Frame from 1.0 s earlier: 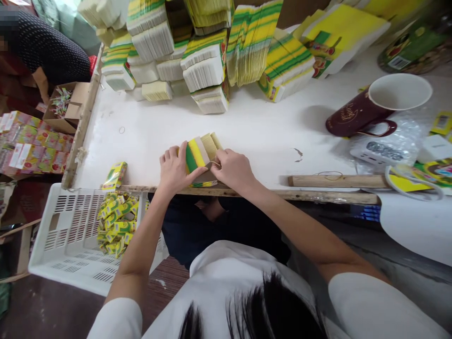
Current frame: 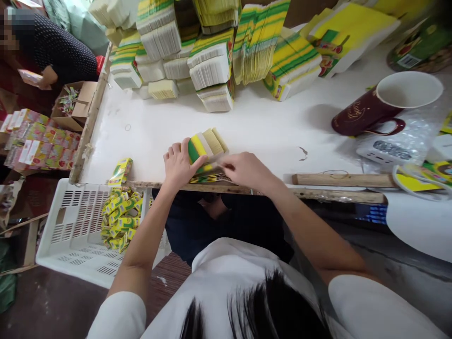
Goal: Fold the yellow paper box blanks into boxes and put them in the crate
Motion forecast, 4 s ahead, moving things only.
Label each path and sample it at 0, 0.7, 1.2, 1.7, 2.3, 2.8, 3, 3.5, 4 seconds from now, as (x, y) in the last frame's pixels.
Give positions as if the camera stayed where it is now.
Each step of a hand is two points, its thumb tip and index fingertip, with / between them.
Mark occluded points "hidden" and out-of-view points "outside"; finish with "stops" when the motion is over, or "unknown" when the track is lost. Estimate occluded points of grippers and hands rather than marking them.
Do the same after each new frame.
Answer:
right hand: (227, 171)/(222, 176) (223, 157)/(220, 157) (207, 162)/(207, 169) (224, 164)/(218, 167) (223, 155)/(220, 159) (215, 154)/(217, 154) (208, 159)/(216, 169) (214, 161)/(214, 160) (225, 154)/(216, 149)

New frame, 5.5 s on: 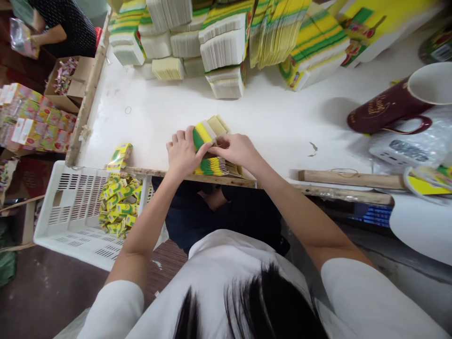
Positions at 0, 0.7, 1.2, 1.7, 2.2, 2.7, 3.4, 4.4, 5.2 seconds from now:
right hand: (208, 150)/(214, 151) (229, 149)/(222, 144) (230, 145)/(224, 147) (230, 145)/(225, 146) (232, 148)/(222, 146) (230, 147)/(225, 152) (231, 146)/(227, 149) (229, 144)/(226, 146) (220, 135)/(220, 136)

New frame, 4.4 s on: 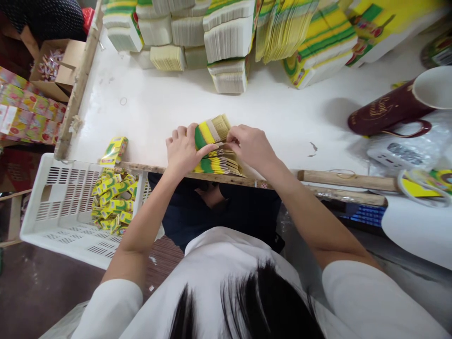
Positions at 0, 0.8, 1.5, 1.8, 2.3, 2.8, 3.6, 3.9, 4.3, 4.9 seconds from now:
stack of yellow-green box blanks: (209, 132) (206, 125) (204, 124) (205, 126) stops
left hand: (214, 143)/(195, 126) (203, 136)/(191, 122) (201, 133)/(189, 121) (200, 133)/(190, 123) (202, 135)/(192, 125) (205, 135)/(193, 125) stops
right hand: (230, 142)/(226, 143) (221, 132)/(221, 133) (209, 139)/(210, 132) (233, 142)/(221, 143) (232, 133)/(224, 134) (224, 131)/(222, 129) (201, 145)/(202, 150) (210, 143)/(221, 145) (213, 138)/(218, 135) (218, 140)/(225, 146)

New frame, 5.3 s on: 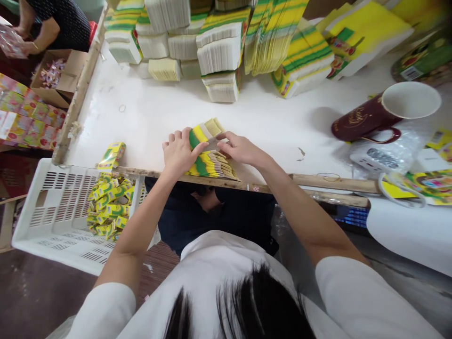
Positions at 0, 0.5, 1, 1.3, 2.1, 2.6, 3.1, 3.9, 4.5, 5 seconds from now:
right hand: (218, 146)/(215, 141) (225, 140)/(221, 142) (224, 141)/(220, 146) (219, 139)/(217, 136) (202, 142)/(200, 147) (211, 144)/(207, 144) (220, 142)/(211, 142) stops

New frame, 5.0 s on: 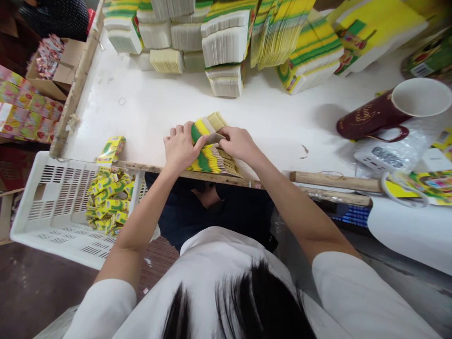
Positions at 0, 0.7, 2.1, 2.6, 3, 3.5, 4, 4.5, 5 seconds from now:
stack of yellow-green box blanks: (205, 128) (205, 127) (207, 128) (208, 128) (208, 129) (207, 130) (208, 129) (201, 142) (198, 147)
bunch of creased yellow-green box blanks: (213, 160) (213, 160) (207, 159) (208, 159) (233, 156) (273, 146) (275, 135) (271, 134) (271, 134)
left hand: (204, 135)/(193, 124) (204, 136)/(193, 124) (203, 135)/(193, 127) (204, 136)/(195, 127) (204, 136)/(194, 128) (205, 135)/(195, 128) (206, 136)/(195, 128) (199, 149)/(189, 141) (196, 153)/(187, 144)
right hand: (223, 141)/(215, 139) (225, 142)/(214, 139) (212, 173)/(210, 150) (209, 169)/(212, 154) (238, 167)/(245, 152) (284, 148)/(289, 143) (283, 135)/(296, 135) (266, 112)/(267, 115) (258, 105)/(257, 112)

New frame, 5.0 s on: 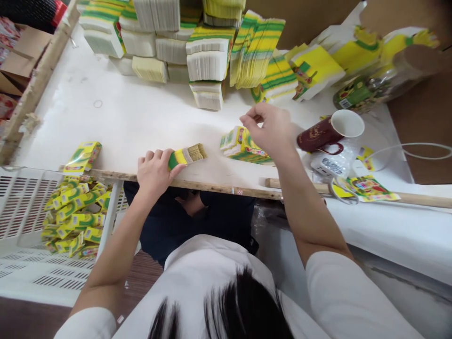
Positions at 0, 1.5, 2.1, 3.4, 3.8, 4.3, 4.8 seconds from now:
stack of yellow-green box blanks: (184, 156) (181, 148) (177, 142) (182, 150) stops
left hand: (182, 163)/(172, 153) (183, 154)/(169, 148) (179, 147)/(167, 144) (178, 151)/(170, 151) (181, 155)/(170, 149) (180, 155)/(172, 150) (180, 151)/(172, 150)
right hand: (239, 121)/(238, 126) (193, 154)/(194, 153) (177, 162)/(175, 149) (202, 157)/(196, 159) (194, 153)/(193, 150) (176, 162)/(180, 171) (206, 176)/(198, 178)

